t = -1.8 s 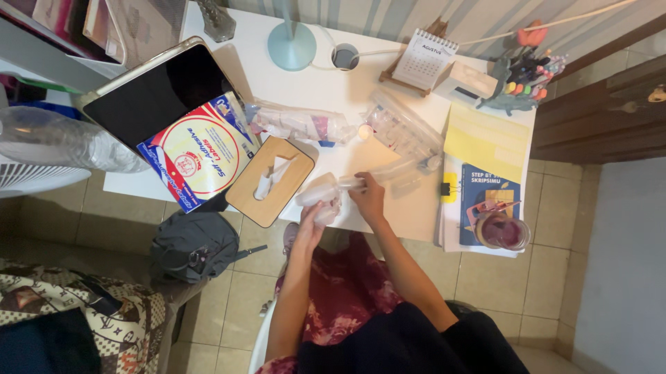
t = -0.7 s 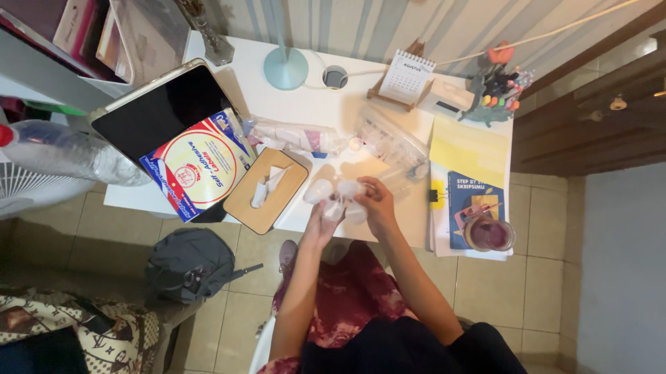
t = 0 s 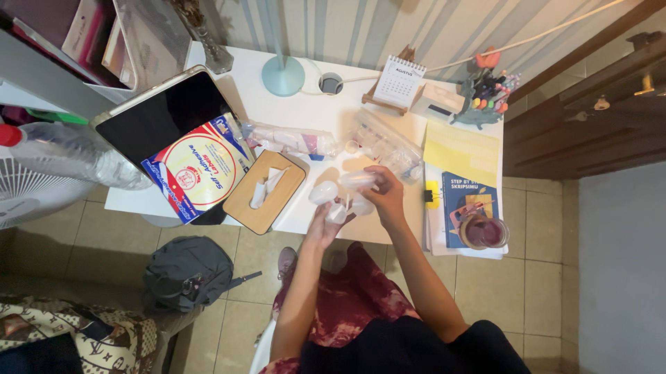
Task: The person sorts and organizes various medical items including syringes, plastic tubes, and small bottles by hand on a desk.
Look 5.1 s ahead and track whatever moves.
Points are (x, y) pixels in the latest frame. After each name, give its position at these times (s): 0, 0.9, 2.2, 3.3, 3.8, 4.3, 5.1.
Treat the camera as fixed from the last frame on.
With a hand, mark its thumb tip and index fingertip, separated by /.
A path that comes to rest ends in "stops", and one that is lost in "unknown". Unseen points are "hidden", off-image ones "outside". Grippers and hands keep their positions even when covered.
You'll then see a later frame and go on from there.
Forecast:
bunch of translucent plastic tubes: (342, 194) (347, 199) (333, 176) (381, 163) (384, 160) (378, 153) (371, 146)
clear plastic bag with blue and red print: (291, 141) (291, 141) (291, 141) (292, 139) (289, 140) (273, 135) (314, 119)
left hand: (329, 202)/(337, 199) (337, 203)/(341, 194) (331, 181)/(317, 171) (330, 153)/(338, 114) (320, 138)/(331, 132) (315, 118)/(310, 119) (332, 127)/(338, 110)
right hand: (360, 191)/(367, 170) (360, 202)/(367, 182) (337, 182)/(346, 160) (393, 155)/(388, 148) (396, 152)/(392, 143) (389, 144)/(384, 133) (375, 145)/(382, 135)

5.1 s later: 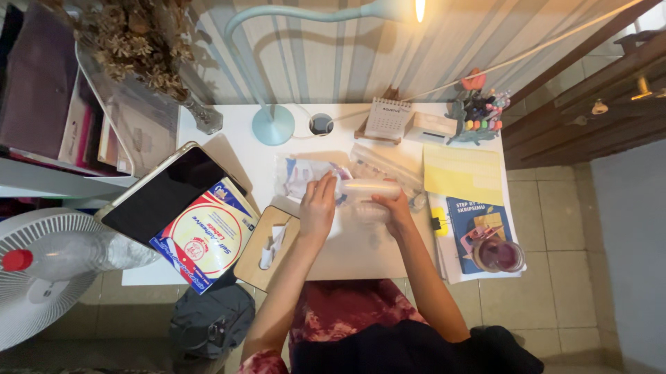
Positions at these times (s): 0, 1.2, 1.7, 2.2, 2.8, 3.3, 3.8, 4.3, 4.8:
bunch of translucent plastic tubes: (370, 197) (367, 205) (360, 199) (352, 206) (347, 212) (343, 221) (342, 229) (348, 236) (353, 242)
clear plastic bag with blue and red print: (310, 179) (294, 183) stops
left hand: (329, 192)/(332, 177) (336, 216)/(337, 189) (346, 207)/(354, 197) (343, 208)/(352, 203) (332, 213)/(342, 213) (331, 223)/(338, 220) (320, 231)/(332, 225) (340, 247)/(340, 240) (347, 256)/(347, 247)
right hand: (374, 198)/(380, 184) (371, 206)/(381, 189) (362, 202)/(380, 186) (354, 207)/(370, 190) (349, 215)/(362, 199) (348, 222)/(360, 207) (346, 230)/(357, 213) (356, 235)/(363, 217) (361, 239)/(368, 219)

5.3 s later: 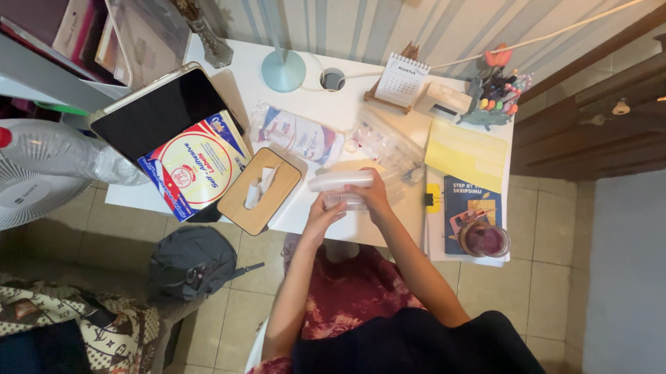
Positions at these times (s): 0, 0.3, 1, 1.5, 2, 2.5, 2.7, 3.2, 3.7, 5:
bunch of translucent plastic tubes: (341, 188) (332, 195) stops
clear plastic bag with blue and red print: (299, 135) (299, 135) (299, 135) (296, 130) (311, 113) (303, 124) (308, 132) (327, 134) (347, 140) (318, 148)
left hand: (342, 203)/(338, 190) (334, 208)/(330, 202) (322, 204)/(311, 197) (319, 204)/(310, 199) (356, 175)/(332, 128) (341, 167)/(341, 145) (345, 181)/(350, 170) (348, 199)/(347, 191) (340, 171)/(333, 165) (298, 140)/(299, 137)
right hand: (347, 188)/(359, 172) (336, 186)/(348, 175) (332, 185)/(347, 172) (319, 148)/(332, 139) (348, 157)/(335, 151) (337, 155)/(329, 123) (348, 135)/(324, 118) (333, 114)/(313, 87) (324, 113)/(321, 102) (331, 152)/(331, 152)

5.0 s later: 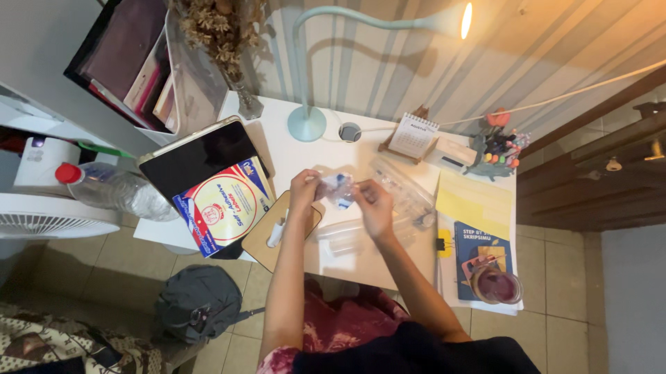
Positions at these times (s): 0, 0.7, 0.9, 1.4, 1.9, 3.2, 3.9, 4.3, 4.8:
clear plastic bag with blue and red print: (337, 187) (346, 179) (348, 182) (348, 184) (341, 191) (342, 229) (338, 245) (316, 266) (301, 267)
left hand: (319, 179)/(320, 176) (313, 184)/(326, 188) (314, 187)/(328, 189) (302, 181)/(320, 182) (328, 193)/(322, 174) (294, 223)/(312, 220) (299, 256)/(303, 238) (289, 278)/(297, 270) (298, 279)/(298, 278)
right hand: (352, 189)/(351, 189) (385, 185)/(383, 171) (379, 188)/(378, 183) (385, 190)/(389, 190) (365, 199)/(366, 194) (384, 219)/(380, 211) (372, 237)/(370, 218) (347, 250)/(341, 240) (317, 253)/(318, 246)

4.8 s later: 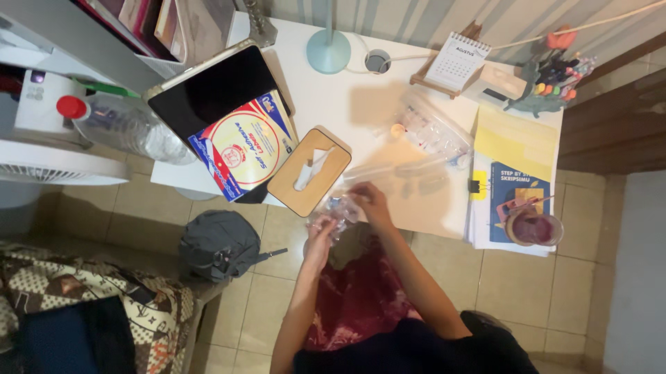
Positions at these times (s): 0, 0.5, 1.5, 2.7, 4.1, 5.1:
bunch of translucent plastic tubes: (347, 190) (347, 190) (360, 189) (366, 191) (369, 192) (380, 189)
clear plastic bag with blue and red print: (336, 211) (332, 203) (342, 205) (338, 208) (351, 208) (362, 205)
left hand: (332, 223)/(331, 222) (340, 209)/(325, 195) (345, 203)/(335, 189) (335, 245)/(340, 217) (339, 203)/(349, 181) (350, 199)/(369, 176)
right hand: (352, 196)/(353, 189) (371, 202)/(350, 163) (378, 217)/(355, 174) (354, 221)/(354, 216) (358, 223)/(373, 203) (377, 217)/(403, 191)

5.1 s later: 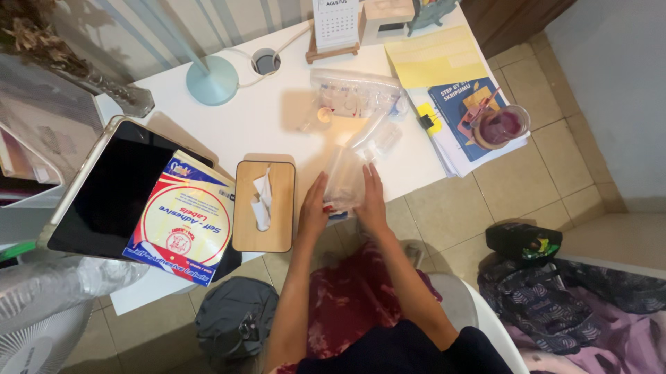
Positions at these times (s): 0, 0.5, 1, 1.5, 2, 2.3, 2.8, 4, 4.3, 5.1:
bunch of translucent plastic tubes: (344, 178) (346, 176) (346, 177) (349, 176) (361, 165) (372, 149) (384, 125) (373, 141) (367, 145) (362, 147)
clear plastic bag with blue and red print: (338, 205) (336, 200) (336, 203) (335, 205) (349, 189) (360, 172) (370, 149) (365, 161) (360, 162) (355, 153)
left hand: (324, 206)/(325, 174) (329, 205)/(323, 176) (335, 207)/(324, 182) (335, 206)/(330, 178) (349, 187)/(343, 168) (360, 172)/(358, 149) (360, 145)/(366, 135) (363, 156)/(352, 150) (352, 151)/(349, 146) (346, 164)/(349, 157)
right hand: (359, 205)/(365, 166) (347, 199)/(361, 161) (357, 203)/(356, 156) (357, 204)/(361, 146) (368, 190)/(371, 140) (381, 176)/(380, 136) (393, 152)/(392, 111) (386, 158)/(370, 130) (378, 161)/(365, 130) (369, 147)/(351, 138)

